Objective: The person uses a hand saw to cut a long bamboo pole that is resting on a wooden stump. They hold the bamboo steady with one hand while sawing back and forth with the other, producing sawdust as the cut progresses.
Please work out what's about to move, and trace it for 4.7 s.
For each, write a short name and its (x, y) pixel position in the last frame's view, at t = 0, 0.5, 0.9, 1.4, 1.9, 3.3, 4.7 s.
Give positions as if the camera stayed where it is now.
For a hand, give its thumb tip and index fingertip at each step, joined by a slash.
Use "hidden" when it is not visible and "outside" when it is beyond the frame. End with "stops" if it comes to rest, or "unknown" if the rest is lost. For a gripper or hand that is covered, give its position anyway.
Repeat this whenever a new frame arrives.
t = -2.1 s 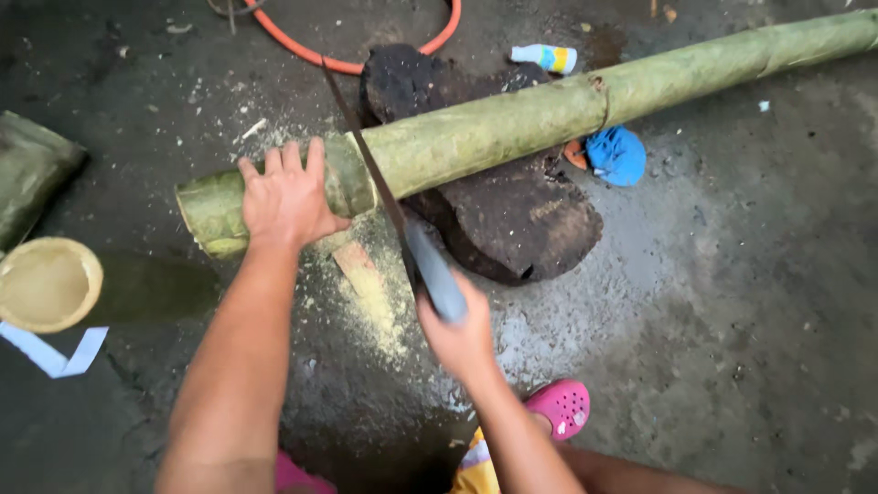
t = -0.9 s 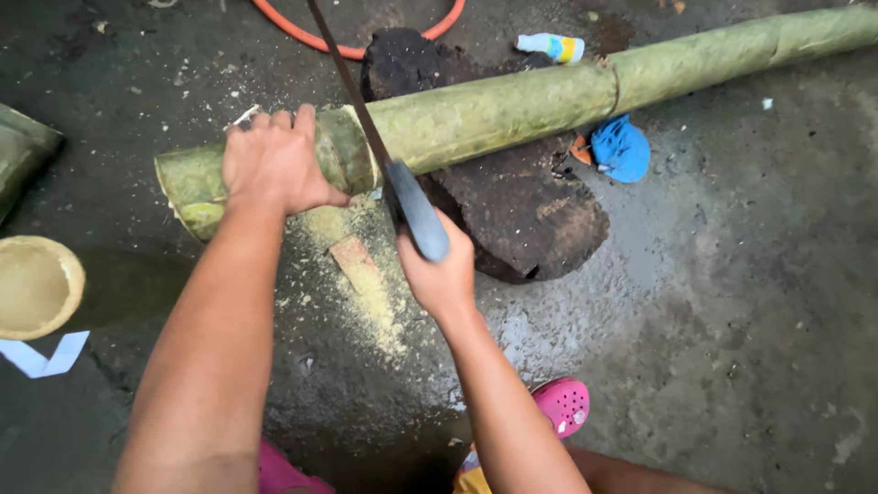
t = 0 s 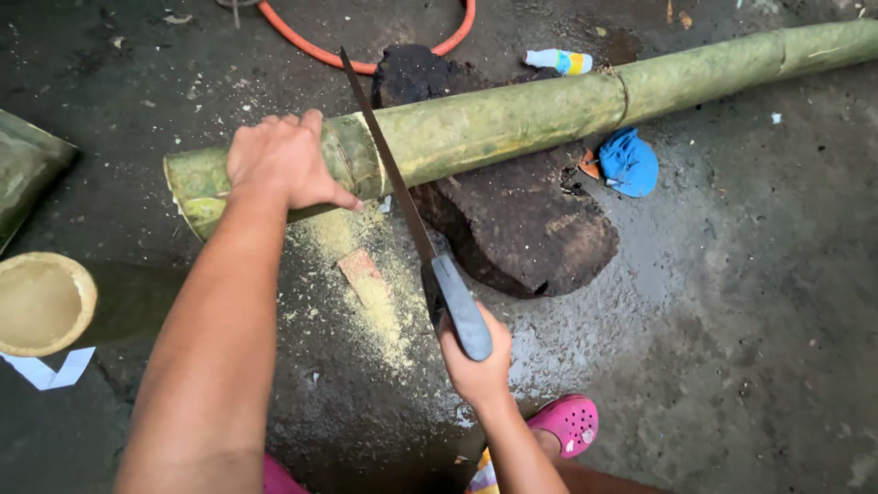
hand saw with grey handle: (418, 233) (382, 133) (406, 200) (401, 200) (503, 246) (454, 270) (451, 263)
long green bamboo pole: (535, 115) (537, 118) (538, 117) (535, 119) (560, 124) (573, 175) (582, 169)
left hand: (359, 210)/(303, 128) (354, 212)/(302, 137) (356, 206)/(304, 128) (356, 216)/(310, 125) (393, 196)/(299, 127) (357, 279)/(315, 209) (382, 279)/(330, 194)
right hand: (442, 321)/(445, 307) (401, 203)/(407, 191) (431, 290)/(435, 268) (424, 277)/(430, 259) (513, 322)/(513, 329) (472, 342)/(477, 341) (476, 346)/(482, 347)

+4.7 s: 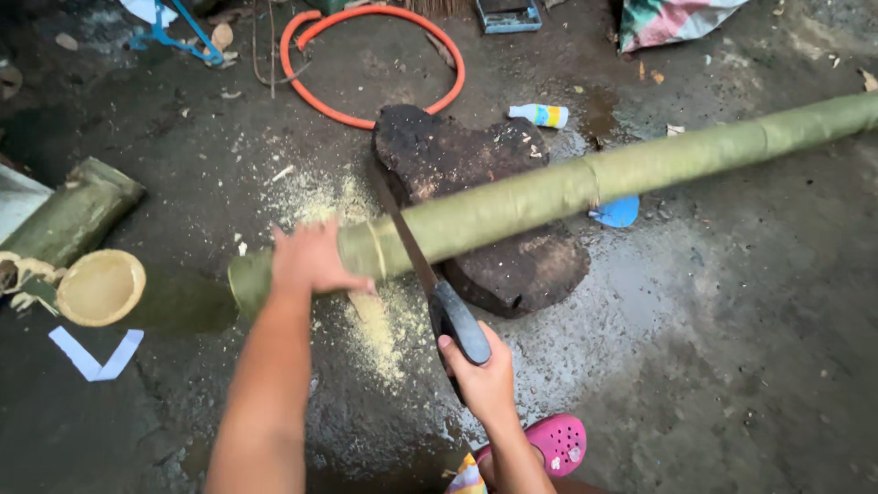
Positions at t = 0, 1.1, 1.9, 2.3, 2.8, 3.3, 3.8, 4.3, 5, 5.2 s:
hand saw with grey handle: (423, 268) (418, 277) (408, 308) (385, 262) (394, 273) (400, 269) (410, 312) (383, 265) (376, 258) (379, 276)
long green bamboo pole: (543, 195) (546, 179) (546, 191) (539, 193) (542, 189) (551, 197) (561, 216) (554, 209) (546, 204) (546, 206)
left hand: (371, 289)/(332, 219) (356, 280)/(321, 205) (350, 296)/(327, 222) (349, 296)/(326, 228) (355, 299)/(330, 228) (352, 300)/(334, 231) (357, 309)/(336, 237) (354, 302)/(330, 237) stops
right hand: (442, 340)/(450, 343) (434, 348)/(444, 354) (425, 373)/(435, 377) (401, 316)/(410, 314) (415, 343)/(421, 336) (418, 340)/(426, 336) (424, 375)/(431, 377) (386, 315)/(392, 312) (380, 313)/(387, 310) (385, 337)/(393, 329)

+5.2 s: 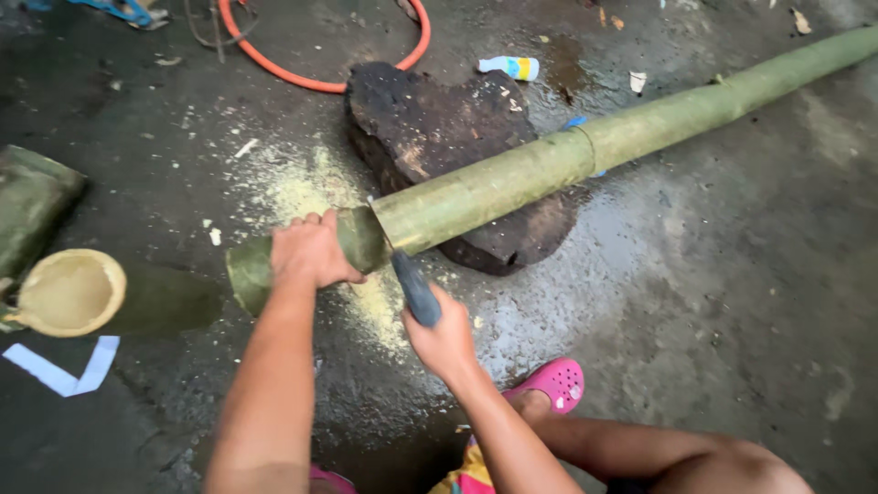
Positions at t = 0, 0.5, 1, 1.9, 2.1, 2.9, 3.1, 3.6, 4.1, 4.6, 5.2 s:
hand saw with grey handle: (394, 251) (392, 238) (414, 283) (401, 261) (420, 291) (405, 272) (381, 212) (415, 273) (402, 261) (392, 245) (393, 239)
long green bamboo pole: (549, 162) (549, 164) (550, 162) (555, 173) (554, 169) (552, 171) (550, 164) (548, 163) (553, 177) (550, 180) (555, 175)
left hand: (361, 284)/(325, 212) (362, 283)/(325, 218) (365, 280)/(328, 209) (365, 288)/(328, 218) (368, 287)/(329, 222) (366, 284)/(328, 216) (364, 286)/(326, 219) (366, 283)/(328, 218) (367, 293)/(324, 222) (373, 295)/(326, 229) (262, 240)/(236, 266)
right hand: (409, 311)/(415, 302) (407, 284)/(410, 279) (434, 356)/(437, 353) (424, 322)/(431, 323) (447, 368)/(453, 370) (428, 336)/(433, 330) (400, 264)/(404, 261) (441, 352)/(444, 347) (422, 317)/(429, 312) (415, 292)/(419, 292) (416, 291)/(419, 291)

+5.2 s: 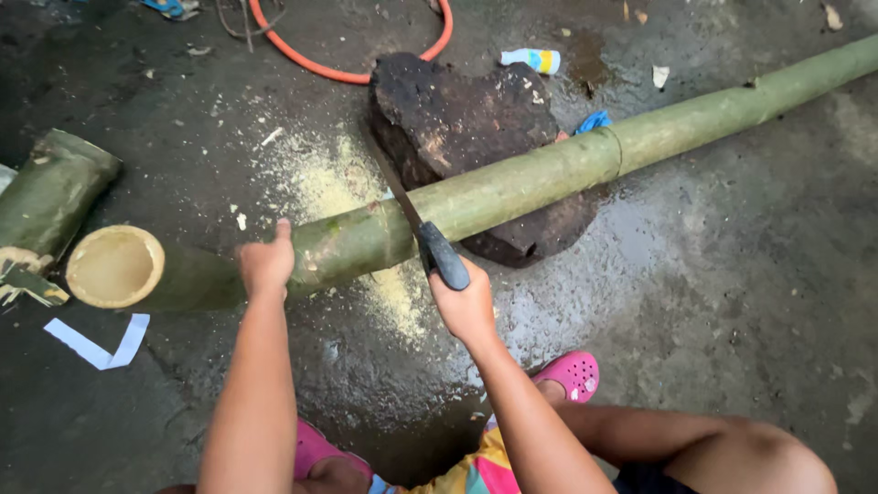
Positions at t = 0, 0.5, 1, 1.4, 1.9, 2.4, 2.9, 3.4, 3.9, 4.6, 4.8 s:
hand saw with grey handle: (414, 222) (418, 219) (422, 215) (442, 235) (477, 232) (443, 242) (434, 232) (453, 233) (497, 224) (492, 156) (501, 131)
long green bamboo pole: (573, 165) (580, 163) (577, 147) (581, 164) (600, 166) (593, 158) (586, 163) (592, 147) (598, 159) (580, 155) (579, 148)
left hand: (286, 221)/(260, 247) (284, 220)/(274, 242) (270, 185)/(276, 201) (270, 195)/(265, 216) (400, 264)/(365, 180) (389, 255)/(359, 174) (380, 252)/(352, 183) (384, 251)/(343, 184) (366, 206)/(314, 187) (283, 184)/(274, 210) (277, 186)/(274, 211)
right hand: (435, 273)/(438, 274) (440, 274)/(443, 268) (432, 277)/(436, 273) (464, 292)/(468, 298) (476, 304)/(487, 308) (460, 308)/(469, 311) (447, 293)/(455, 292) (468, 300)/(474, 299) (509, 277)/(509, 283) (536, 184)/(522, 179) (532, 162)/(524, 158)

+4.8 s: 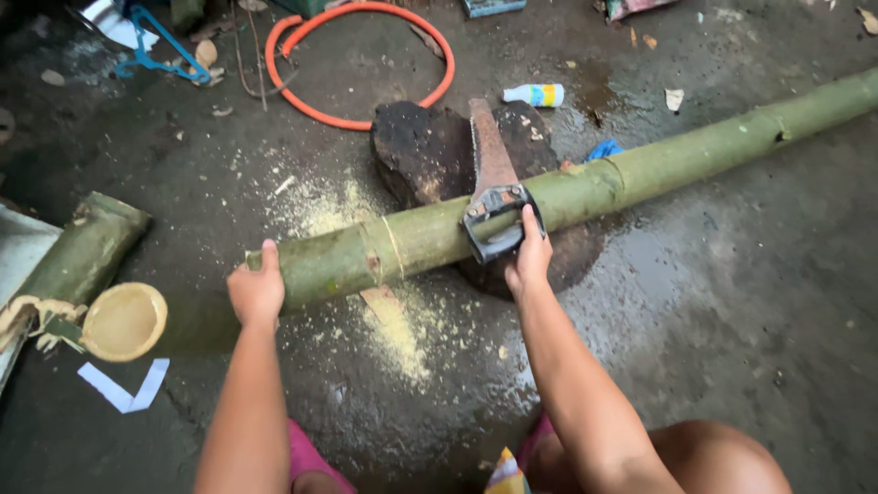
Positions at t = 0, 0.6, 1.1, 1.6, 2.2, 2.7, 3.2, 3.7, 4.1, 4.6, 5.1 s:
hand saw with grey handle: (495, 178) (483, 159) (490, 200) (425, 284) (410, 278) (417, 319) (398, 267) (395, 253) (416, 319) (409, 290) (412, 297)
long green bamboo pole: (576, 193) (568, 191) (555, 203) (582, 202) (575, 200) (568, 196) (568, 197) (569, 191) (569, 191) (569, 189) (549, 197)
left hand: (270, 244)/(270, 266) (261, 253)/(267, 276) (262, 245)/(249, 263) (390, 310)/(368, 219) (383, 300)/(353, 220) (375, 296)/(345, 217) (376, 294)/(342, 228) (375, 289)/(339, 224) (378, 288)/(343, 227) (386, 281)/(342, 222) (380, 287)/(341, 216)
right hand: (529, 209)/(522, 204) (519, 191)/(524, 193) (512, 219)/(517, 219) (428, 347)/(444, 342) (424, 351)/(430, 345) (430, 406)/(436, 403) (409, 327)/(416, 322) (398, 312)/(404, 310) (425, 401)/(428, 400) (418, 365)/(425, 363) (430, 370)/(437, 368)

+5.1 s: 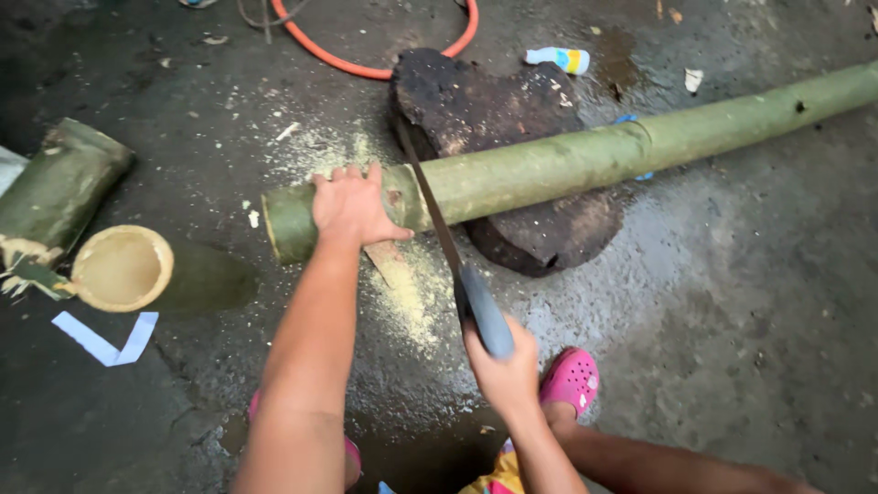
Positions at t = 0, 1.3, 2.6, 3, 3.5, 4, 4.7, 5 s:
hand saw with grey handle: (450, 252) (444, 243) (437, 208) (440, 218) (449, 252) (438, 217) (452, 248) (464, 275)
long green bamboo pole: (593, 158) (599, 148) (603, 152) (601, 146) (596, 144) (599, 142) (601, 160) (613, 162)
right hand: (468, 326)/(473, 324) (460, 321)/(465, 323) (454, 269)/(459, 263) (460, 287)/(467, 288) (468, 327)/(474, 327) (456, 284)/(461, 282) (473, 321)/(477, 326) (485, 353)/(489, 356)

